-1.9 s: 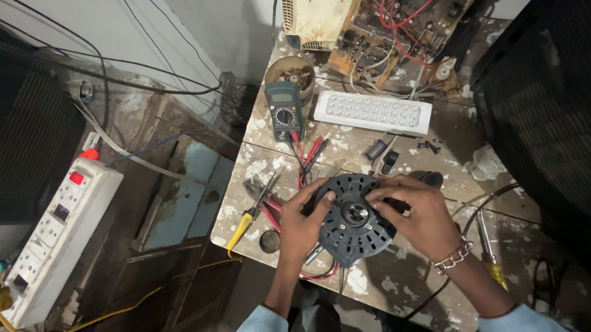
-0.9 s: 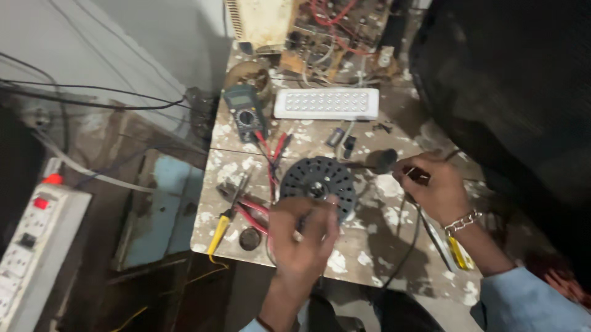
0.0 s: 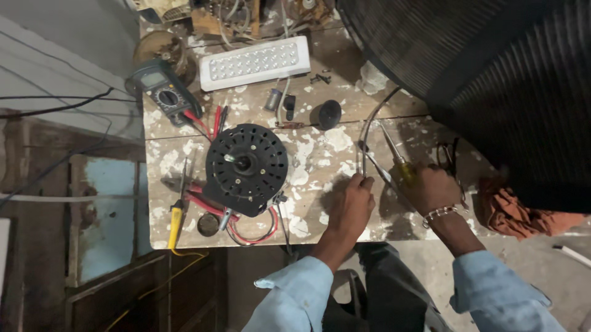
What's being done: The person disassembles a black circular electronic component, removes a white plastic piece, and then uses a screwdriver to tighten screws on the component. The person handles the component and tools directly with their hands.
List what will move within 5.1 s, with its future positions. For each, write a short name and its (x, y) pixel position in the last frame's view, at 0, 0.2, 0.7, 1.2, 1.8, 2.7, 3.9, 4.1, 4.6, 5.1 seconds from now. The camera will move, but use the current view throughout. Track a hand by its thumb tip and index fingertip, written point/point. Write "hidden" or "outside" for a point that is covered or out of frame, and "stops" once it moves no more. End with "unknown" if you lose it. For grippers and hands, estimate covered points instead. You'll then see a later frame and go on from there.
black round motor housing: (247, 168) (247, 168) (247, 168) (271, 154) (273, 150) (272, 148) (275, 151) (275, 151) (273, 153) (270, 148)
yellow-handled screwdriver: (401, 161) (421, 163) (406, 135) (253, 140) (210, 166) (162, 187) (146, 177) (166, 173) (145, 196) (151, 180)
left hand: (375, 194)/(375, 178) (381, 196)/(378, 171) (363, 127)/(360, 108) (284, 146)/(253, 114) (284, 136)/(269, 126) (283, 135)/(271, 127) (283, 135)/(275, 118) (282, 136)/(277, 122) (275, 134)/(271, 128) (273, 134)/(271, 120)
right hand: (395, 170)/(415, 173) (415, 178)/(440, 170) (431, 149)/(423, 114) (344, 110)/(323, 98) (326, 103)/(288, 98) (323, 110)/(271, 110) (287, 115)/(257, 109) (273, 135)/(273, 110) (275, 124)/(244, 118) (268, 122)/(238, 92)

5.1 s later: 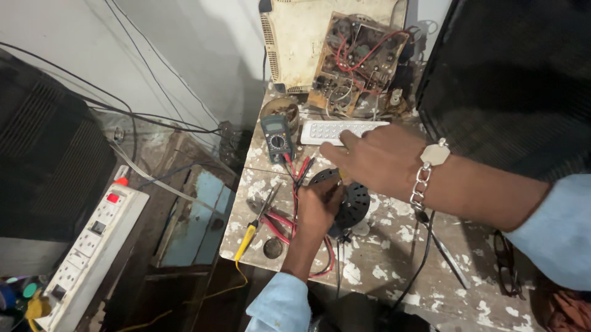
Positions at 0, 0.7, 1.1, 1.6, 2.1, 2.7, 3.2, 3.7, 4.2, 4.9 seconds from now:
yellow-handled screwdriver: (344, 175) (344, 172) (347, 175) (342, 176) (335, 170) (334, 168) (348, 174) (346, 174) stops
right hand: (354, 176)/(336, 149) (355, 165)/(329, 144) (338, 166)/(356, 143) (354, 172)/(331, 157) (352, 177)/(329, 168) (350, 180)/(331, 170) (342, 170)/(351, 145) (356, 165)/(353, 146) (353, 176)/(348, 168) (360, 166)/(349, 158)

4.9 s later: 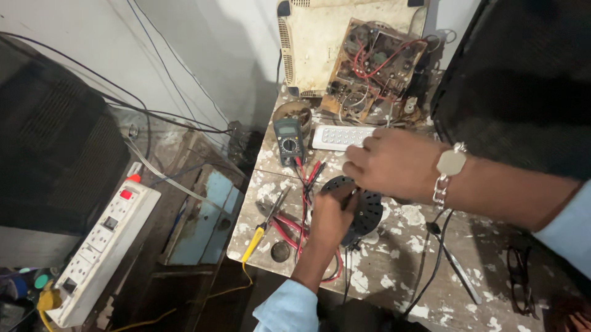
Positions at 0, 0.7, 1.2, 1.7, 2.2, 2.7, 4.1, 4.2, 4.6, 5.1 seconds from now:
yellow-handled screwdriver: (357, 185) (363, 179) (362, 187) (361, 186) (359, 176) (368, 173) (367, 175) (365, 180) (361, 182) (368, 179)
left hand: (356, 193)/(357, 184) (357, 191)/(356, 181) (363, 196)/(362, 186) (368, 194)/(362, 186) (360, 191)/(358, 184) (362, 191)/(360, 181) (360, 193)/(358, 183) (361, 193)/(356, 183) (358, 194)/(354, 186) (363, 194)/(357, 186)
right hand: (373, 174)/(362, 165) (374, 170)/(364, 160) (374, 172)/(368, 149) (363, 184)/(362, 162) (380, 166)/(364, 153) (379, 178)/(365, 149) (369, 184)/(370, 161) (360, 177)/(386, 161) (381, 172)/(362, 161) (358, 168)/(390, 156)

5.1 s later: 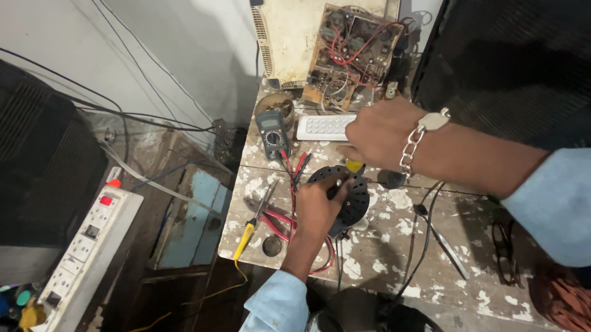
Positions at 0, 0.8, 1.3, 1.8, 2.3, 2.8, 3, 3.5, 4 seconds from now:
left hand: (350, 182)/(344, 174) (350, 195)/(339, 177) (349, 183)/(339, 175) (350, 193)/(338, 180) (351, 190)/(339, 180) (351, 191)/(341, 183) (352, 192)/(341, 176) (349, 187)/(339, 183) (351, 195)/(342, 178)
right hand: (343, 155)/(374, 141) (354, 164)/(354, 144) (354, 162)/(345, 141) (371, 159)/(357, 150) (342, 159)/(355, 135) (360, 171)/(350, 160) (369, 149)/(344, 139) (355, 167)/(362, 137) (366, 167)/(359, 161)

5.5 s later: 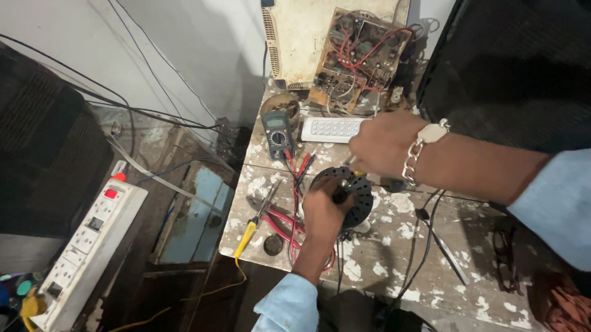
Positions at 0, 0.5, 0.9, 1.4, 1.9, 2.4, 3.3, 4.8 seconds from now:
yellow-handled screwdriver: (356, 172) (351, 170) (350, 168) (357, 164) (360, 167) (363, 163) (365, 162) (363, 171)
right hand: (358, 172)/(373, 154) (366, 163)/(351, 153) (362, 167)/(363, 151) (361, 150)/(345, 142) (382, 150)/(381, 147) (364, 161)/(373, 142) (374, 158)/(376, 147) (381, 169)/(380, 163)

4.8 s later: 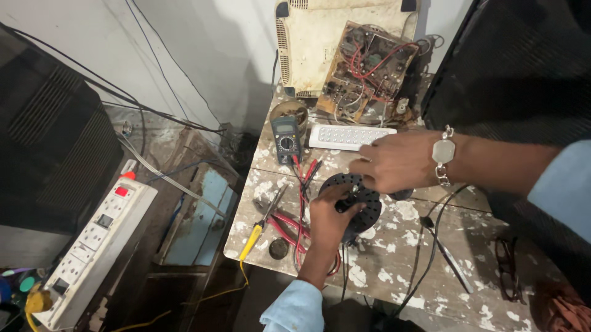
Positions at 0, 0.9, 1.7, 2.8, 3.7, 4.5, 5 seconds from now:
yellow-handled screwdriver: (369, 178) (368, 172) (370, 174) (377, 185) (383, 170) (373, 182) (369, 172)
right hand: (388, 176)/(386, 170) (380, 178)/(363, 163) (379, 172)/(379, 167) (394, 175)/(391, 169) (392, 174)/(410, 159) (394, 170)/(392, 167) (378, 168)/(373, 154)

